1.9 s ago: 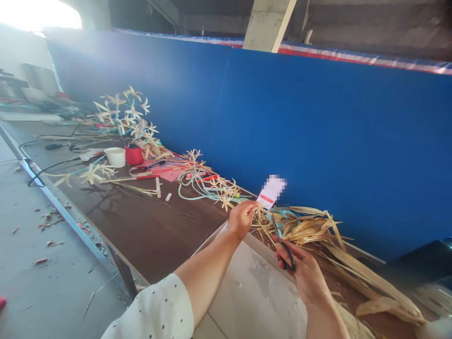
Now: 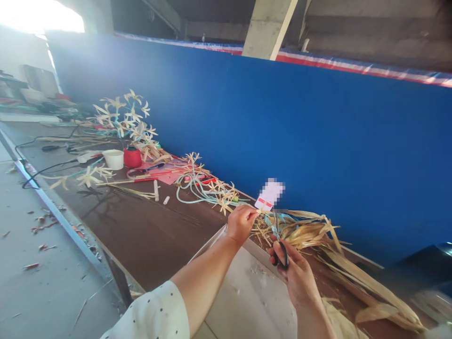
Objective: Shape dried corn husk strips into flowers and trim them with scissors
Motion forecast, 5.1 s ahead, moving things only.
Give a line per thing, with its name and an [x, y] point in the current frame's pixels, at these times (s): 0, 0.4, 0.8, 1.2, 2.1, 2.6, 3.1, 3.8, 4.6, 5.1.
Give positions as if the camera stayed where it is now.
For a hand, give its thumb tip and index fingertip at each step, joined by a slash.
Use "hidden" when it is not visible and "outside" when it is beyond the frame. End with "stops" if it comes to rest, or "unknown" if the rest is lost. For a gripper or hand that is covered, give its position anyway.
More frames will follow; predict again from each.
black-handled scissors: [278, 242] [284, 240] [280, 242] [281, 242] [282, 243] [282, 243] [282, 242] [292, 243] [280, 249] [282, 249]
small corn husk flower: [263, 213] [269, 217] [271, 220] [272, 220] [272, 221] [272, 221] [271, 220] [266, 215] [259, 211] [260, 212]
left hand: [258, 213]/[259, 214] [265, 218]/[265, 219] [266, 221]/[265, 221] [266, 221]/[266, 222] [267, 222]/[266, 223] [267, 222]/[266, 223] [267, 221]/[266, 223] [260, 215]/[263, 215] [255, 210]/[259, 209] [254, 211]/[260, 210]
right hand: [276, 244]/[272, 237] [281, 241]/[277, 236] [276, 244]/[273, 236] [275, 243]/[274, 236] [277, 244]/[275, 237] [277, 244]/[275, 238] [277, 243]/[275, 237] [288, 245]/[285, 240] [280, 252]/[273, 247] [281, 252]/[274, 246]

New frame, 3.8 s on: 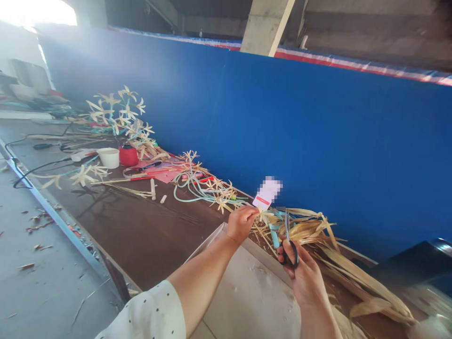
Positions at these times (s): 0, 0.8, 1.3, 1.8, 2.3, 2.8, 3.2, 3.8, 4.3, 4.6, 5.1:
black-handled scissors: [288, 241] [277, 247] [278, 247] [278, 247] [277, 247] [277, 247] [280, 243] [326, 287] [324, 272] [323, 262] [291, 244]
right hand: [284, 243]/[281, 237] [276, 250]/[270, 245] [278, 250]/[270, 244] [276, 250]/[270, 244] [276, 250]/[269, 243] [274, 250]/[269, 243] [277, 247]/[278, 241] [322, 295]/[331, 305] unknown

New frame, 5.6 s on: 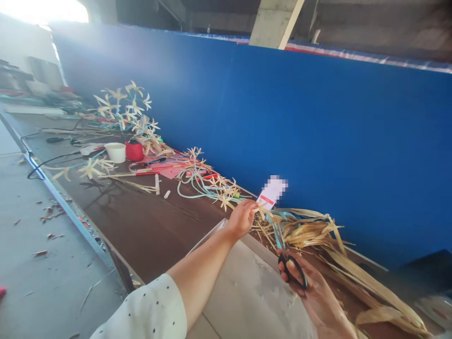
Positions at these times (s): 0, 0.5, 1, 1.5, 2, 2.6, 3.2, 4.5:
small corn husk flower: [261, 209] [265, 213] [264, 214] [264, 212] [265, 213] [267, 215] stops
left hand: [255, 209]/[260, 209] [260, 214]/[265, 213] [260, 213]/[264, 214] [259, 212]/[263, 216] [259, 213]/[264, 217] [261, 216]/[266, 216] stops

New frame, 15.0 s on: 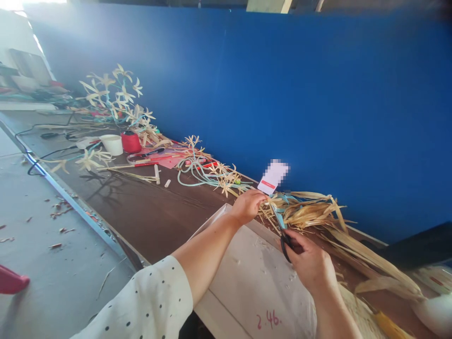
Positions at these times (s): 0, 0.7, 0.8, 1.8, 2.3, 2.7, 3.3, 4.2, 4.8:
black-handled scissors: [284, 235] [285, 236] [285, 236] [292, 234] [275, 247] [263, 248] [263, 252] [258, 258] [258, 258]
small corn husk flower: [273, 201] [272, 201] [272, 201] [271, 199] [266, 194] [266, 193] [267, 194] [276, 193] [279, 202]
left hand: [261, 200]/[270, 200] [261, 201]/[270, 200] [261, 201]/[270, 200] [261, 199]/[268, 197] [260, 196]/[263, 196] [259, 195]/[263, 196] [261, 196]/[265, 195] [273, 194]/[274, 195] [272, 207]/[274, 204]
right hand: [282, 241]/[284, 231] [288, 241]/[286, 230] [287, 241]/[286, 230] [289, 238]/[295, 234] [270, 252]/[283, 258] [269, 256]/[265, 249] [270, 257]/[266, 254] [333, 207]/[326, 207] [289, 206]/[287, 205]

